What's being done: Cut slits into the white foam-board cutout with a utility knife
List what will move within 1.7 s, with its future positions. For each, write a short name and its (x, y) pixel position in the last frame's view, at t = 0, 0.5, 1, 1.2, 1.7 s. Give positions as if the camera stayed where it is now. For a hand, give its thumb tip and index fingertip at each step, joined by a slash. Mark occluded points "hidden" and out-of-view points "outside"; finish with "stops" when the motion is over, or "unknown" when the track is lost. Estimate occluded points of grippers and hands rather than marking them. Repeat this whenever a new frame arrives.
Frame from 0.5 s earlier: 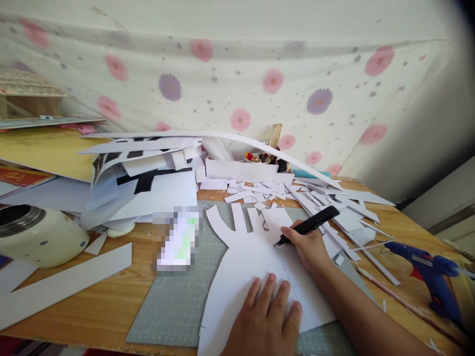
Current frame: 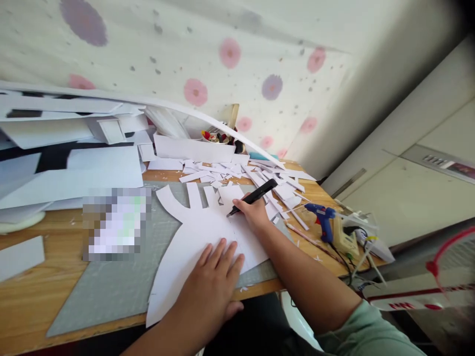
black utility knife: (254, 196) (267, 206) (259, 211) (257, 212) (255, 224)
right hand: (232, 200)/(240, 205) (243, 204)/(248, 203) (238, 209)/(242, 209) (238, 210)/(241, 210) (236, 219)/(239, 219)

